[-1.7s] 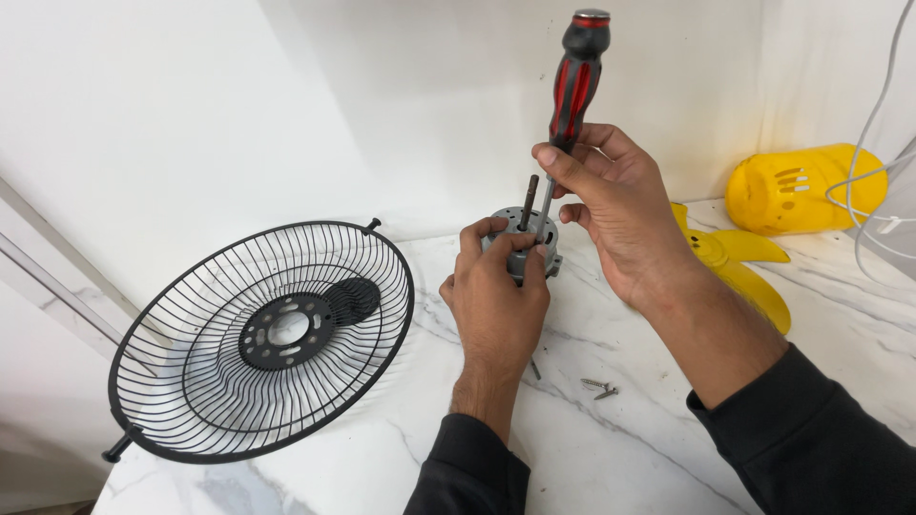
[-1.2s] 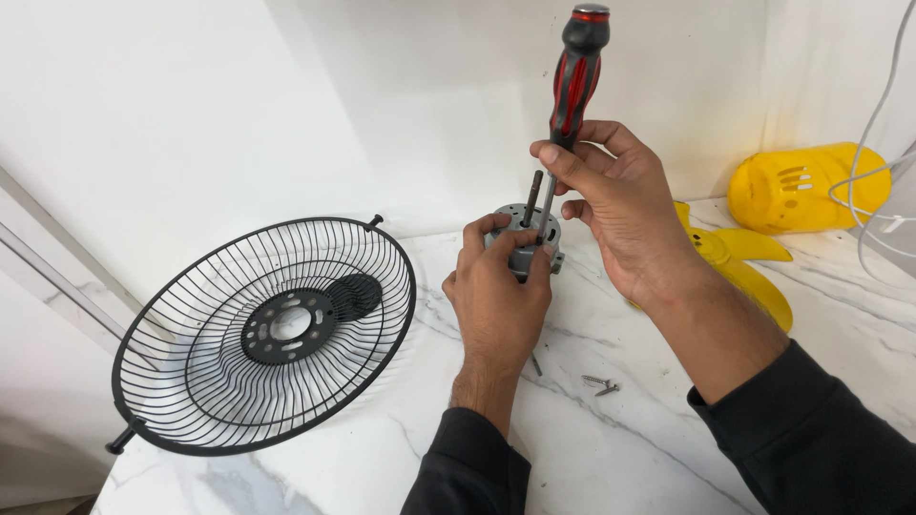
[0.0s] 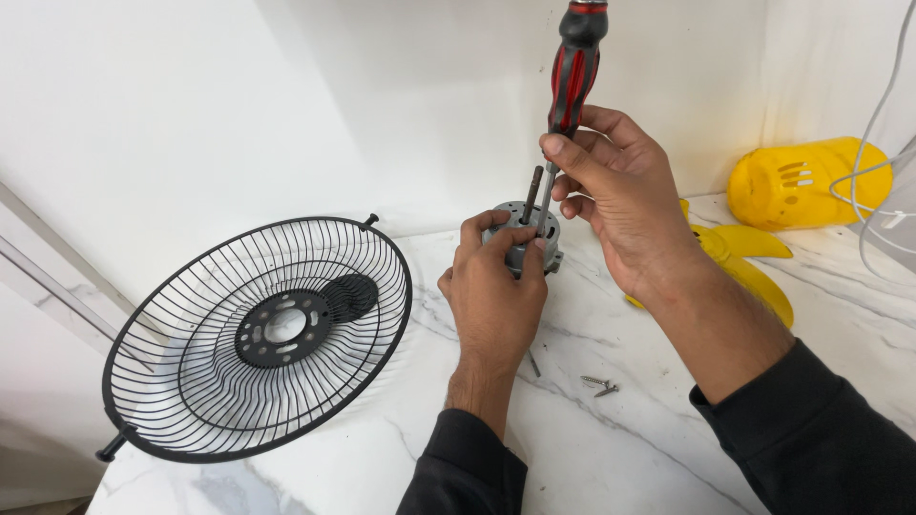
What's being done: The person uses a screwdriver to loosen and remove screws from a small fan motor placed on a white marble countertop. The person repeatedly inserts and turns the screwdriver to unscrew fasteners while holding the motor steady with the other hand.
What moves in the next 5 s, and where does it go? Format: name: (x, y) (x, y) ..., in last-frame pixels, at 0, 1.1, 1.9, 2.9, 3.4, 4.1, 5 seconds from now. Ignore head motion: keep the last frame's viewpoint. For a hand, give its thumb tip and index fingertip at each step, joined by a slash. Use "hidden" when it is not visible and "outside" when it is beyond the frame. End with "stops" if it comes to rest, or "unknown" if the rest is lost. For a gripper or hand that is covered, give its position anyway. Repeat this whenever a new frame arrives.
red and black screwdriver: (565, 114) (567, 116) (560, 115) (544, 123) (572, 114) (568, 117) (562, 119)
right hand: (548, 146)/(561, 125) (550, 141)/(554, 130) (545, 145)/(552, 139) (540, 152)/(547, 139) (559, 139)/(567, 133) (544, 150)/(556, 140) (542, 149)/(560, 129)

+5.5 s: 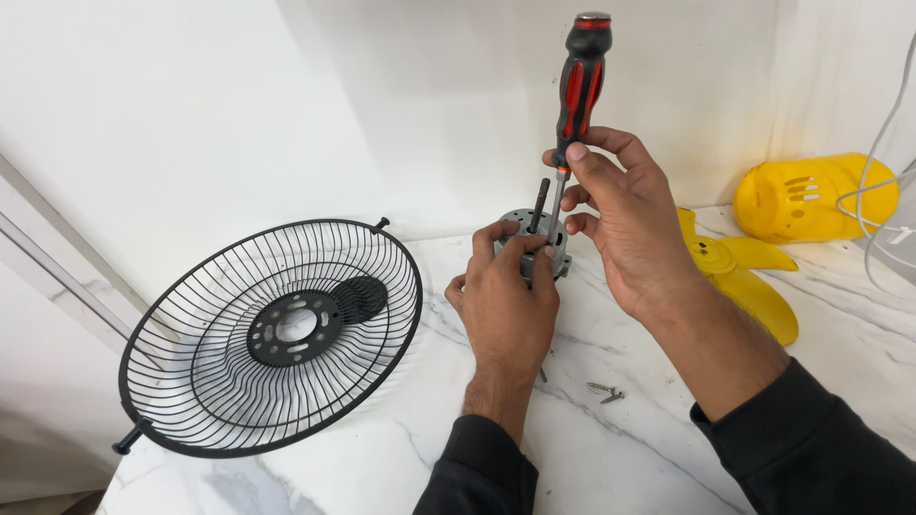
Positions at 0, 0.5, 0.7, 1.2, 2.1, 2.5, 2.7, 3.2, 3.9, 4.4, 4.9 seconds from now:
red and black screwdriver: (572, 129) (575, 129) (582, 130) (582, 129) (595, 129) (589, 128) (582, 129) (583, 128) (574, 124) (581, 132) (573, 127)

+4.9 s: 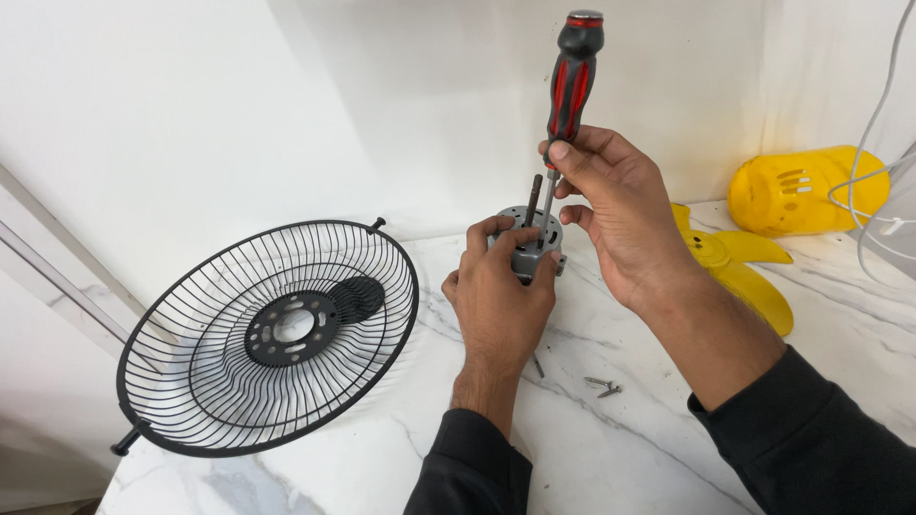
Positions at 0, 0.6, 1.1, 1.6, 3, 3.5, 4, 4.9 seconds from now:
red and black screwdriver: (564, 124) (585, 127) (640, 113) (621, 141) (619, 154) (626, 153) (628, 146) (634, 158)
left hand: (553, 259)/(537, 241) (542, 253)/(531, 240) (521, 251)/(520, 244) (524, 245)/(516, 235) (530, 247)/(517, 243) (531, 252)/(518, 243) (525, 253)/(519, 239) (529, 250)/(514, 226)
right hand: (555, 150)/(554, 148) (559, 156)/(584, 119) (615, 125)/(643, 117) (603, 148)/(625, 142) (598, 161)/(625, 154) (604, 158)/(631, 152) (607, 151)/(638, 147) (607, 163)/(637, 155)

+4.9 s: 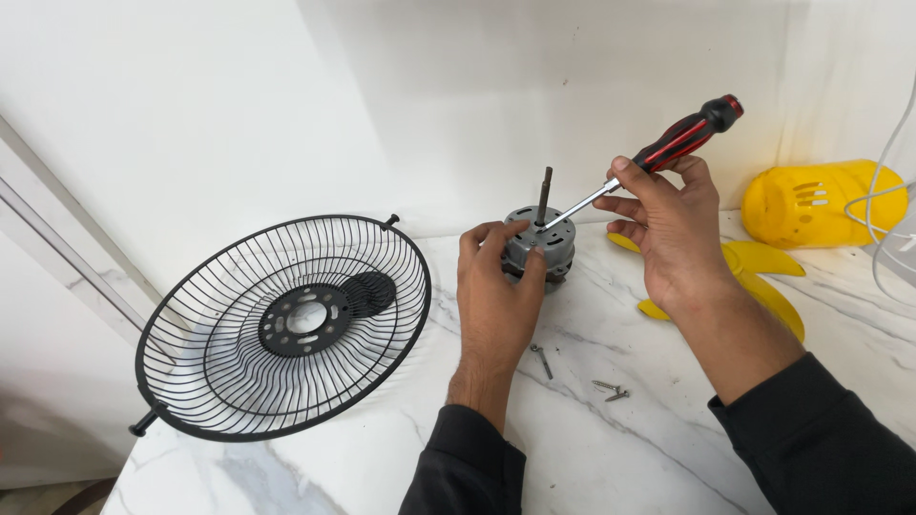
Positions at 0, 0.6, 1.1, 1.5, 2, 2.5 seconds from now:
red and black screwdriver: (646, 160) (647, 156) (628, 155) (644, 153) stops
left hand: (537, 248)/(523, 224) (535, 253)/(531, 241) (534, 255)/(526, 238) (539, 251)/(522, 246) stops
right hand: (619, 164)/(649, 158) (623, 156)/(656, 152) (600, 163)/(634, 154) (619, 157)/(657, 152) stops

